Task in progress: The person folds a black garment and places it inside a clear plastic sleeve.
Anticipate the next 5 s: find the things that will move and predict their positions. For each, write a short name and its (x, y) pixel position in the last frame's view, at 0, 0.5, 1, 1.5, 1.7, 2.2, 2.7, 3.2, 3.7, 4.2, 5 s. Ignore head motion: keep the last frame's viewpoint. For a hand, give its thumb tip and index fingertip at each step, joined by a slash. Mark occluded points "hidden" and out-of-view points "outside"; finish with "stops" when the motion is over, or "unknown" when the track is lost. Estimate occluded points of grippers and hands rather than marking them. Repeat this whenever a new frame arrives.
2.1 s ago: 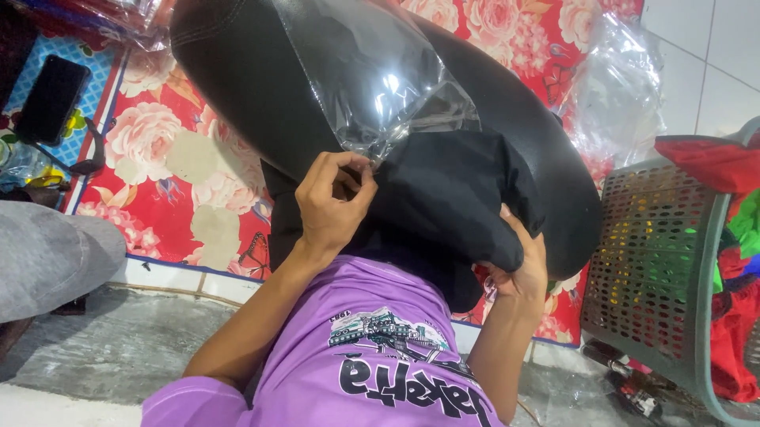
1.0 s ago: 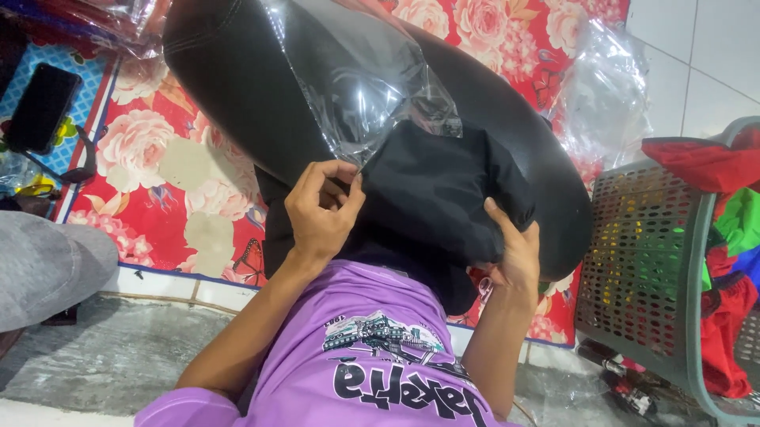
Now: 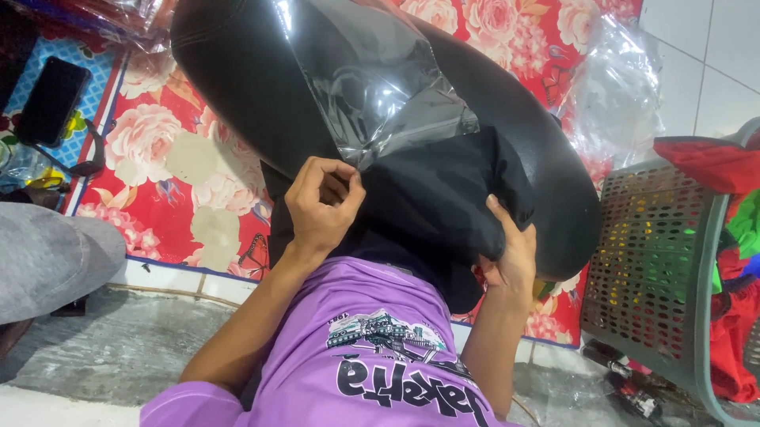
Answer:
black folded garment: (442, 192) (450, 193) (466, 193) (470, 187) (465, 182) (450, 181) (443, 177) (443, 171) (448, 173) (443, 167) (451, 189)
clear plastic sleeve: (370, 74) (371, 72) (382, 75) (395, 68) (405, 67) (388, 65) (382, 74) (365, 80) (360, 72) (416, 91) (474, 118)
left hand: (352, 173)/(350, 174) (370, 151)/(369, 137) (415, 167)/(411, 174) (412, 152)/(424, 147) (425, 153)/(440, 159) (364, 145)/(375, 146) (367, 163)/(370, 169) (387, 178)/(388, 186) (410, 177)/(396, 177) (380, 173)/(319, 107) (397, 156)/(379, 144)
right hand: (492, 198)/(502, 206) (498, 204)/(516, 209) (500, 207)/(507, 207) (501, 199)/(506, 203) (492, 193)/(493, 200) (492, 181)/(494, 188) (488, 176)/(494, 185) (467, 178)/(470, 181) (484, 184)/(491, 184) (482, 174)/(484, 181) (463, 217)/(490, 192)

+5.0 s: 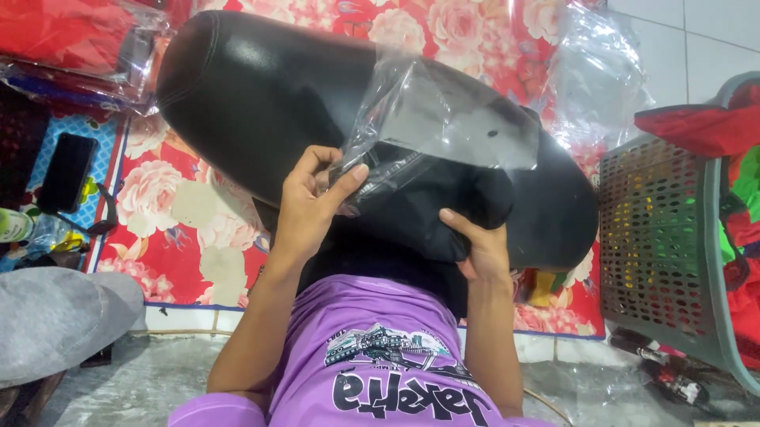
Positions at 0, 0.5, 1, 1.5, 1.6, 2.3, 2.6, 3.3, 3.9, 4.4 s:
black folded garment: (427, 193) (421, 192) (424, 193) (426, 206) (427, 208) (431, 198) (428, 197) (427, 189) (416, 174) (404, 178)
clear plastic sleeve: (427, 125) (437, 135) (431, 133) (421, 135) (419, 132) (401, 129) (392, 134) (358, 125) (325, 104) (318, 114)
left hand: (362, 170)/(346, 162) (348, 168)/(356, 165) (373, 193)/(359, 182) (355, 180)/(354, 164) (366, 187)/(363, 164) (388, 206)/(368, 174) (373, 211)/(352, 179) (403, 212)/(406, 217) (400, 191)/(400, 110) (358, 97)/(323, 52)
right hand: (442, 218)/(466, 190) (461, 219)/(474, 206) (460, 239)/(469, 226) (474, 244)/(480, 235) (474, 247)/(481, 238) (470, 233)/(487, 218) (463, 227)/(478, 214) (441, 210)/(456, 200) (448, 194)/(446, 185) (444, 183)/(439, 173)

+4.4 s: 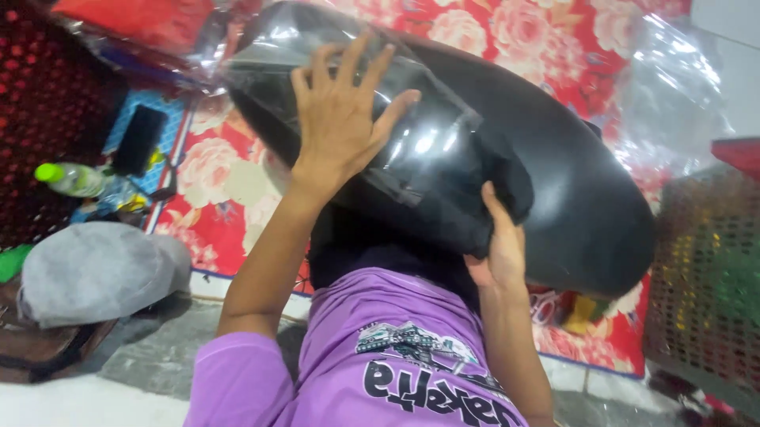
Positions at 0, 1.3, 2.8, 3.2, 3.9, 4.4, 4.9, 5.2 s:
black folded garment: (449, 180) (483, 207) (474, 209) (474, 205) (521, 226) (517, 199) (455, 198) (445, 201)
clear plastic sleeve: (374, 107) (370, 139) (383, 141) (379, 139) (437, 131) (461, 122) (437, 118) (448, 120)
left hand: (417, 94)/(389, 46) (494, 246)/(487, 168) (488, 188)/(501, 151) (495, 162)/(505, 150) (564, 194)/(567, 180) (579, 224)/(596, 196) (452, 227)/(437, 200) (419, 215)/(413, 196)
right hand: (491, 190)/(485, 180) (522, 224)/(527, 212) (535, 212)/(523, 235) (531, 212)/(519, 236) (589, 229)/(575, 241) (600, 222)/(576, 232) (526, 227)/(507, 212) (494, 224)/(488, 223)

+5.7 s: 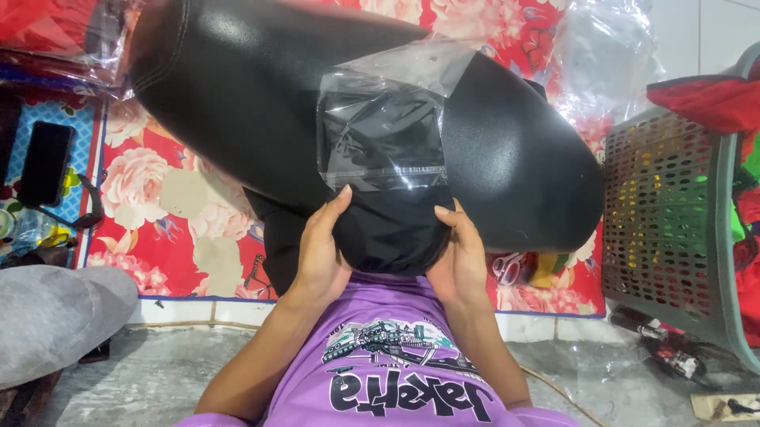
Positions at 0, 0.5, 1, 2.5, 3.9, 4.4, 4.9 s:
black folded garment: (387, 184) (388, 189) (392, 187) (428, 191) (453, 206) (463, 206) (431, 196)
clear plastic sleeve: (386, 116) (385, 118) (386, 122) (404, 124) (424, 128) (396, 132) (383, 134)
left hand: (346, 194)/(363, 192) (372, 213)/(370, 207) (399, 221)/(401, 213) (368, 171)/(366, 165) (412, 210)/(416, 196) (425, 235)/(412, 207) (423, 235)/(406, 222)
right hand: (438, 209)/(427, 192) (436, 209)/(485, 190) (379, 261)/(438, 201) (437, 230)/(460, 205) (479, 281)/(493, 247) (497, 281)/(510, 239) (464, 245)/(475, 218)

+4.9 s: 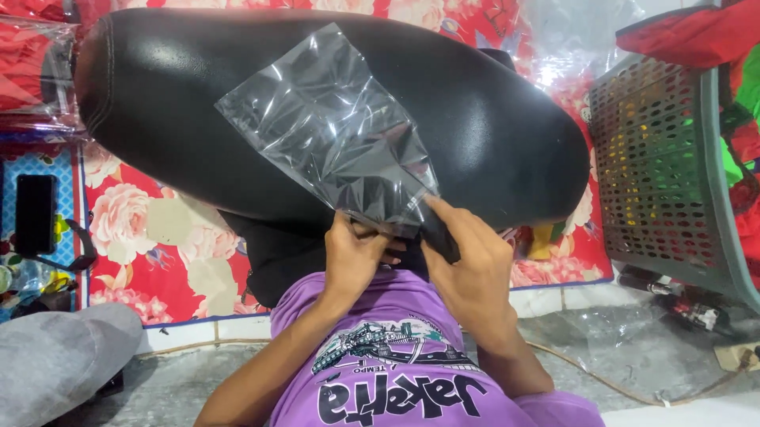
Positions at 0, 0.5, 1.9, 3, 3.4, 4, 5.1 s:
black folded garment: (386, 187) (377, 177) (369, 167) (383, 150) (386, 138) (390, 113) (427, 116)
clear plastic sleeve: (332, 133) (331, 131) (297, 136) (329, 115) (319, 109) (346, 90) (414, 86)
left hand: (390, 227)/(372, 217) (378, 230)/(359, 210) (440, 176)/(439, 173) (454, 157)/(452, 177) (454, 144)/(453, 161) (467, 148)/(474, 161) (400, 164)/(390, 142)
right hand: (421, 231)/(424, 203) (452, 241)/(417, 206) (416, 228)/(421, 239) (441, 203)/(443, 208) (464, 174)/(494, 145) (449, 170)/(500, 113) (450, 165)/(468, 177)

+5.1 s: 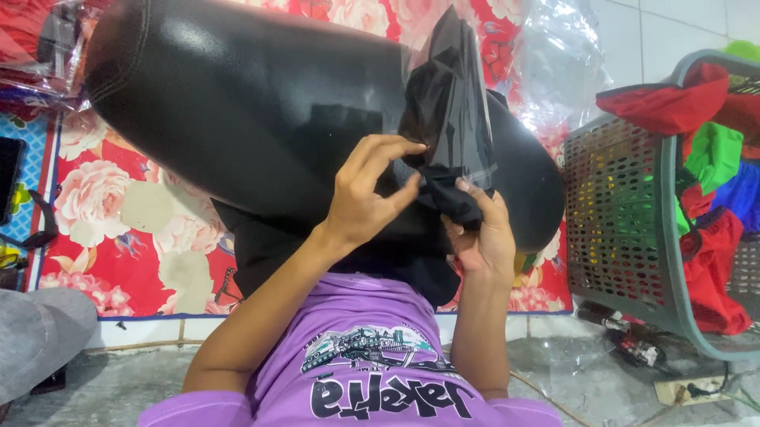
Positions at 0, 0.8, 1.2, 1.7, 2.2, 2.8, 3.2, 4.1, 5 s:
black folded garment: (449, 130) (457, 131) (468, 129) (472, 130) (456, 135) (406, 157) (415, 168) (400, 125) (379, 147)
clear plastic sleeve: (445, 101) (456, 98) (469, 108) (473, 113) (454, 122) (370, 128) (374, 134) (397, 108) (367, 118)
left hand: (423, 171)/(421, 148) (398, 143)/(399, 114) (402, 132)/(401, 126) (410, 150)/(398, 139) (390, 205)/(369, 147) (447, 266)/(445, 208) (434, 260)/(425, 243) (395, 206)/(373, 159) (364, 220)/(332, 173)
right hand: (465, 179)/(479, 193) (470, 195)/(478, 208) (476, 204)/(480, 206) (458, 203)/(460, 207) (456, 197)/(523, 163) (423, 236)/(487, 175) (477, 218)/(489, 200) (432, 212)/(475, 187) (408, 225)/(454, 203)

